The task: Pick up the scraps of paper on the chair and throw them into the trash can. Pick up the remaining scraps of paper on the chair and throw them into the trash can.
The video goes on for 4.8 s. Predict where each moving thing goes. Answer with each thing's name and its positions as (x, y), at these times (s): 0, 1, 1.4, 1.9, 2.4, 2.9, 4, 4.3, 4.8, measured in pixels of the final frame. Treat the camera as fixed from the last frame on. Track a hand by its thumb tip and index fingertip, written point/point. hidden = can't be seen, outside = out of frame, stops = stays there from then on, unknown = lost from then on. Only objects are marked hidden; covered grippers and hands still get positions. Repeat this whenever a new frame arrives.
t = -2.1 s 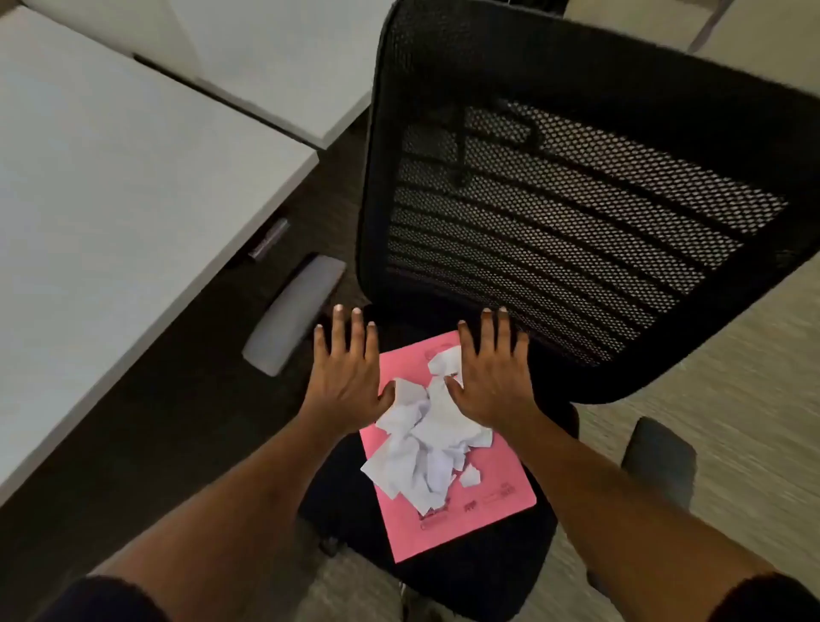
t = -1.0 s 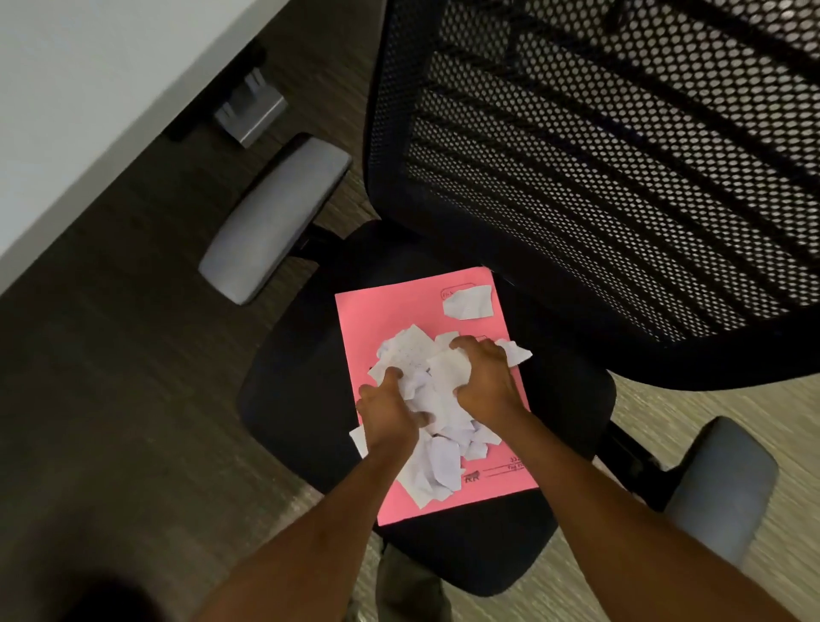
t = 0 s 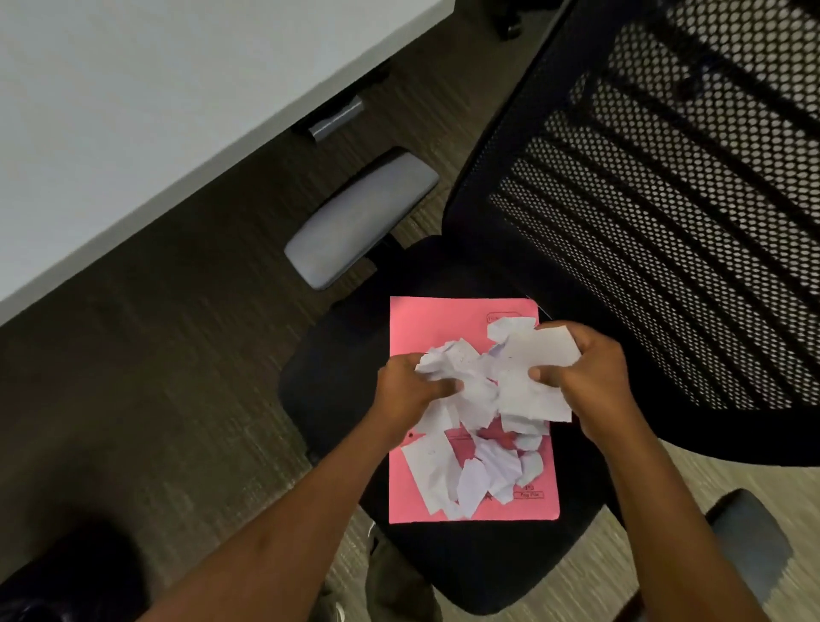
bunch of white paper scraps: (497, 378) (446, 377) (199, 533) outside outside outside outside hidden hidden
left hand: (461, 380)/(451, 368) (414, 391)/(411, 373) (252, 488)/(238, 479) outside outside outside (139, 567)/(103, 489) (261, 532)/(254, 441) (432, 493)/(420, 396)
right hand: (524, 373)/(535, 330) (494, 353)/(502, 293) (303, 452)/(317, 378) outside outside outside (135, 528)/(134, 465) (254, 475)/(272, 423) (424, 421)/(454, 370)

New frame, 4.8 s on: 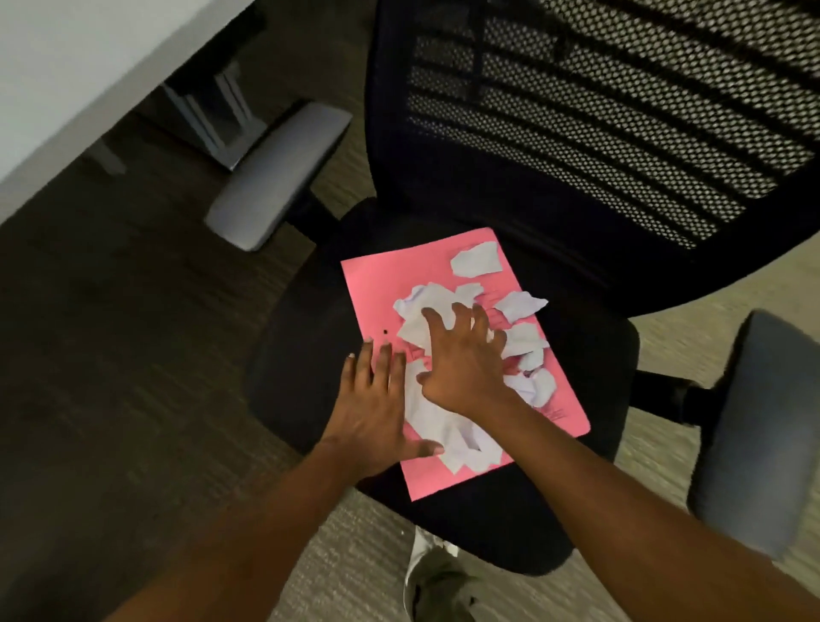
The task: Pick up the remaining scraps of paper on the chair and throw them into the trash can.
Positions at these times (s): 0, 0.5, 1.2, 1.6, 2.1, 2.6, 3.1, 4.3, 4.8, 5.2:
bunch of white paper scraps: (433, 359) (433, 359) (442, 346) (446, 346) (462, 342) (464, 332) (464, 318) (477, 312) (470, 308) (451, 289)
left hand: (446, 439)/(401, 345) (467, 417)/(438, 331) (454, 449)/(437, 362) (448, 443)/(476, 375) (427, 437)/(461, 400) (489, 441)/(467, 380) (476, 430)/(474, 374) (454, 424)/(463, 385) (444, 419)/(451, 381) (435, 397)/(429, 378)
right hand: (414, 371)/(428, 305) (434, 347)/(441, 295) (454, 336)/(449, 293) (453, 332)/(447, 293) (465, 302)/(464, 294) (473, 302)/(473, 301) (476, 298)/(478, 298) (476, 289)/(497, 279) (468, 284)/(482, 271) (450, 261)/(462, 246)

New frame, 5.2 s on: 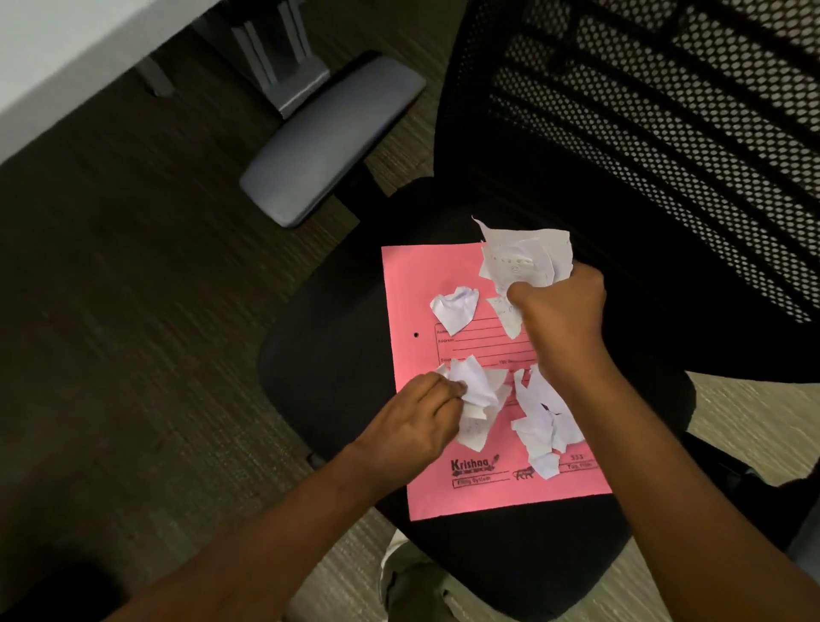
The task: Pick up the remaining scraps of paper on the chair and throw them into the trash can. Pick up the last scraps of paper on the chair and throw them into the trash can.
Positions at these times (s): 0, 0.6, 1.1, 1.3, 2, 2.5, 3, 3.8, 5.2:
bunch of white paper scraps: (506, 321) (280, 356) outside outside outside outside outside stops
bunch of small white paper scraps: (546, 421) (546, 421) (546, 421) (546, 421) (546, 421) (546, 421) (546, 421) (546, 421) (562, 383)
left hand: (457, 424)/(456, 406) (204, 445)/(219, 450) outside outside outside outside outside (315, 446)/(285, 372) (561, 369)/(526, 366)
right hand: (510, 281)/(526, 266) (189, 381)/(179, 369) outside outside outside outside outside (287, 370)/(278, 337) (578, 317)/(579, 277)

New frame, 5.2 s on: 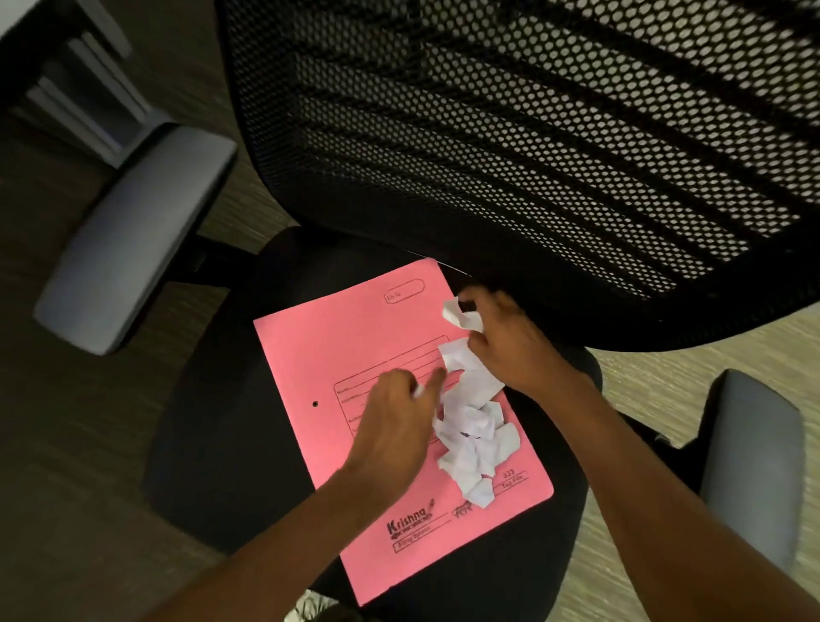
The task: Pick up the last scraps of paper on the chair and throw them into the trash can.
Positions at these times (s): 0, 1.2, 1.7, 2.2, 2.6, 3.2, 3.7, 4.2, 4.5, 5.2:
bunch of small white paper scraps: (470, 410) (468, 427) (465, 414) (442, 409) (343, 405) outside outside outside outside outside
left hand: (460, 402)/(430, 406) (483, 471)/(463, 414) (443, 431)/(451, 406) (408, 427)/(429, 392) (343, 421)/(333, 385) (37, 612)/outside outside outside outside outside
right hand: (470, 336)/(459, 296) (477, 449)/(453, 382) (479, 428)/(468, 400) (444, 404)/(446, 403) (343, 392)/(336, 379) (40, 579)/(6, 578) outside outside outside outside

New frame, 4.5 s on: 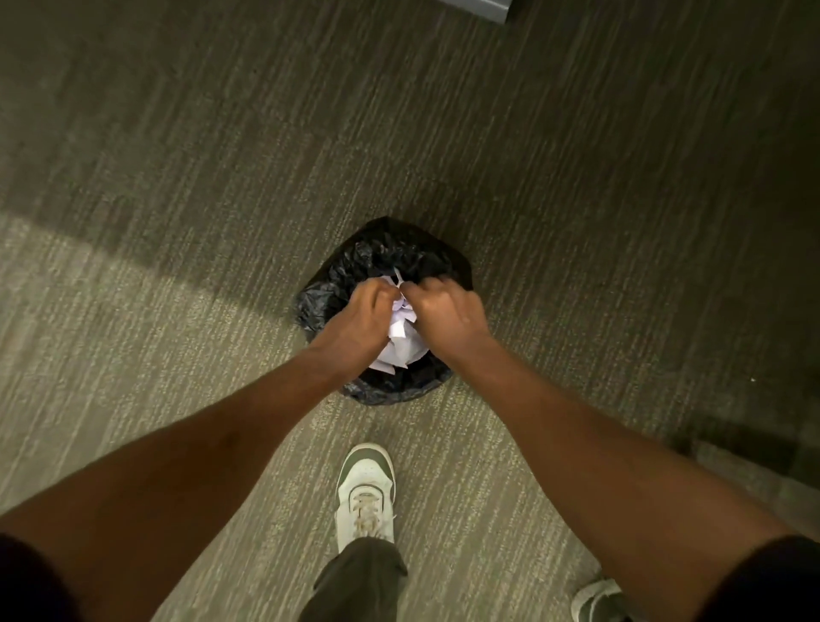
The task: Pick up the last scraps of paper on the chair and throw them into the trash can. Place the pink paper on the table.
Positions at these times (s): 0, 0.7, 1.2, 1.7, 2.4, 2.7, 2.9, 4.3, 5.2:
bunch of small white paper scraps: (401, 312) (441, 315) (441, 315) hidden hidden hidden hidden hidden hidden
left hand: (377, 337)/(396, 298) (417, 351)/(433, 270) (770, 403)/outside outside outside outside outside unknown
right hand: (423, 320)/(417, 306) (452, 322)/(467, 274) outside outside outside outside outside unknown

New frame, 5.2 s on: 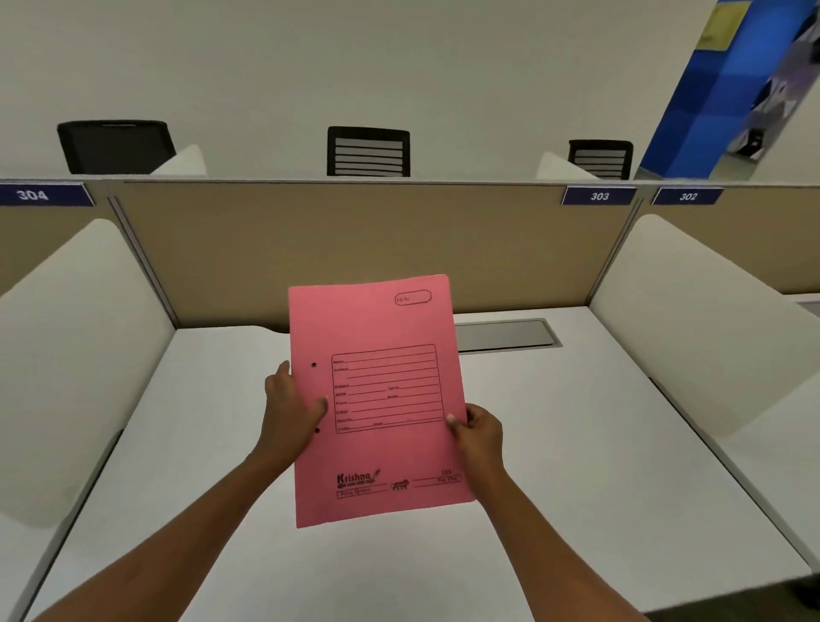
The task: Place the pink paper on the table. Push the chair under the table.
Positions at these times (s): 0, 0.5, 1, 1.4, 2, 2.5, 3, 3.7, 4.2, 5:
pink paper folder: (379, 399) (360, 366) (362, 357) (366, 359) (368, 358) (366, 360) (366, 360) hidden hidden hidden
left hand: (327, 397)/(300, 369) (338, 368)/(305, 345) (349, 364)/(327, 337) (353, 365)/(329, 340) (367, 365)/(348, 336) (412, 418)/(407, 375) (521, 524)/(521, 458) outside outside outside
right hand: (450, 418)/(444, 419) (410, 371)/(412, 357) (395, 361)/(402, 350) (399, 364)/(401, 355) (401, 369)/(415, 345) (441, 393)/(467, 361) (573, 535)/(625, 502) outside outside outside

